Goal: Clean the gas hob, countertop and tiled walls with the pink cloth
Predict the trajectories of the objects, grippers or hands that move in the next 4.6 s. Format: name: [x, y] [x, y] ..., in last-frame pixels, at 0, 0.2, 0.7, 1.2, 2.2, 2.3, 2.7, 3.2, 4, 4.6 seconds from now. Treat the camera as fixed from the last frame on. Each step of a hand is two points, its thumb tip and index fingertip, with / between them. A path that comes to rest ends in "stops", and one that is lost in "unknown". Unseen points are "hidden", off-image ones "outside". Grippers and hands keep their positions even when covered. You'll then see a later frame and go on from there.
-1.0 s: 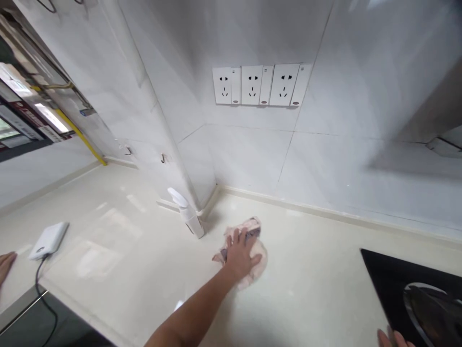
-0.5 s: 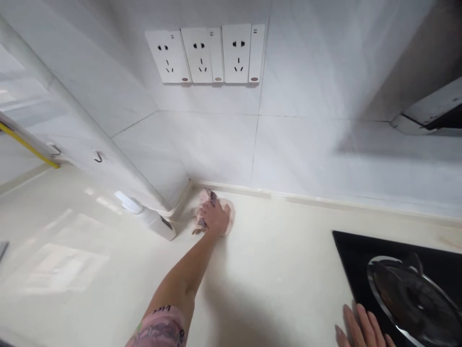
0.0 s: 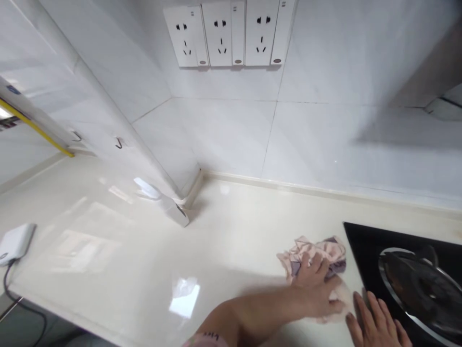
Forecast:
pink cloth with purple band: [316, 268] [280, 270] [220, 223] [277, 326] [267, 342] outside outside outside [201, 339] [162, 325]
left hand: [344, 305]/[336, 277] [297, 298]/[294, 271] [235, 224]/[229, 214] outside/[296, 326] outside/[280, 334] outside/[292, 343] outside outside outside/[208, 344] [176, 314]/[161, 303]
right hand: [354, 320]/[361, 294] [352, 319]/[360, 293] [354, 318]/[359, 293] [355, 318]/[358, 297] outside/[384, 333] outside/[385, 333] outside/[385, 332] outside/[386, 332] outside/[388, 337] outside/[386, 334]

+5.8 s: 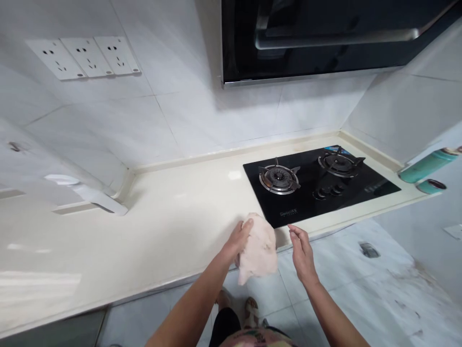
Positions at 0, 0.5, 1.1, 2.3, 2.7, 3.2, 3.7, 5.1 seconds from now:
pink cloth with purple band: [257, 249] [242, 232] [289, 240] [252, 239] [245, 209] [215, 194] [197, 216] [242, 165]
left hand: [248, 221]/[248, 227] [183, 235]/[178, 231] [183, 236]/[177, 233] [182, 238]/[177, 235] [181, 243]/[176, 238] [183, 248]/[180, 240] [179, 231]/[179, 220] [250, 174]/[251, 169]
right hand: [290, 235]/[286, 228] [215, 242]/[221, 222] [283, 243]/[284, 236] [240, 252]/[238, 236] [233, 209]/[235, 198] [202, 196]/[207, 186] [246, 195]/[249, 190] [251, 199]/[254, 191]

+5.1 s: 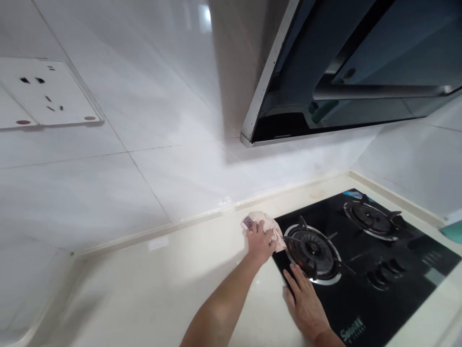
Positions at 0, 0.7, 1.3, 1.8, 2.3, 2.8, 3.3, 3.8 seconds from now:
pink cloth with purple band: [263, 231] [249, 307] [250, 237] [281, 213] [274, 219] [251, 236] [251, 244] [260, 310]
left hand: [275, 244]/[273, 234] [269, 324]/[262, 290] [251, 226]/[254, 221] [291, 206]/[293, 203] [290, 221]/[289, 214] [265, 238]/[266, 226] [272, 243]/[271, 235] [297, 344]/[293, 322]
right hand: [284, 290]/[284, 272] [285, 296]/[285, 274] [284, 292]/[283, 273] [283, 289]/[283, 271] [284, 289]/[284, 271] [286, 288]/[285, 272] [287, 289]/[286, 273] [295, 294]/[293, 286]

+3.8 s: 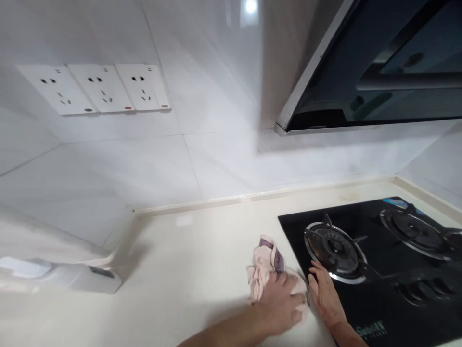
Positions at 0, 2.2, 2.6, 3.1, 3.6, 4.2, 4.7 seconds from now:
pink cloth with purple band: [274, 281] [139, 335] [206, 263] outside [170, 281] outside [186, 257]
left hand: [307, 316]/[305, 300] [151, 320]/[144, 302] [219, 261]/[210, 246] outside/[208, 340] [183, 272]/[174, 261] outside/[249, 333] [196, 251]/[189, 240]

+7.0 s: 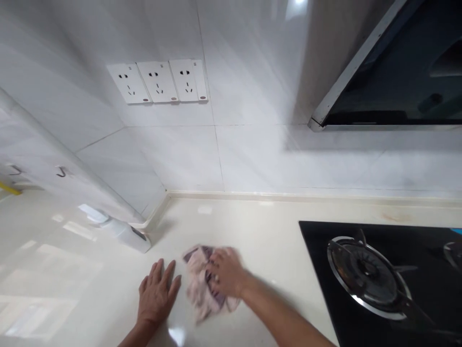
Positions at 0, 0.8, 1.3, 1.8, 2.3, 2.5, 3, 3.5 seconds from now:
pink cloth with purple band: [210, 280] [290, 276] outside outside [292, 305] [254, 278] [131, 331] outside
left hand: [173, 279]/[171, 264] [179, 273]/[175, 260] [174, 293]/[174, 278] outside/[86, 338] outside outside outside/[80, 346] outside/[75, 345]
right hand: [210, 285]/[207, 269] [288, 278]/[293, 270] outside outside [283, 300]/[298, 286] [244, 271]/[256, 256] outside/[125, 307] outside

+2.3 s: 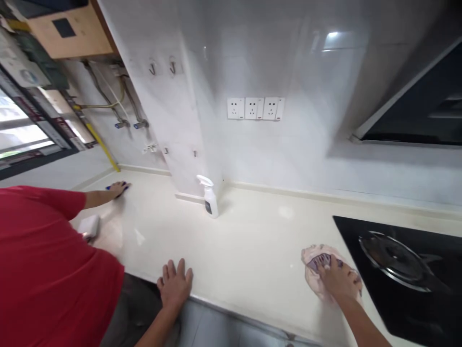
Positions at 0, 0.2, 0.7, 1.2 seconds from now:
pink cloth with purple band: [326, 270] [296, 247] [213, 259] [258, 290]
right hand: [320, 265]/[332, 258] [288, 240]/[296, 232] [199, 269]/[206, 245] [253, 301]/[255, 280]

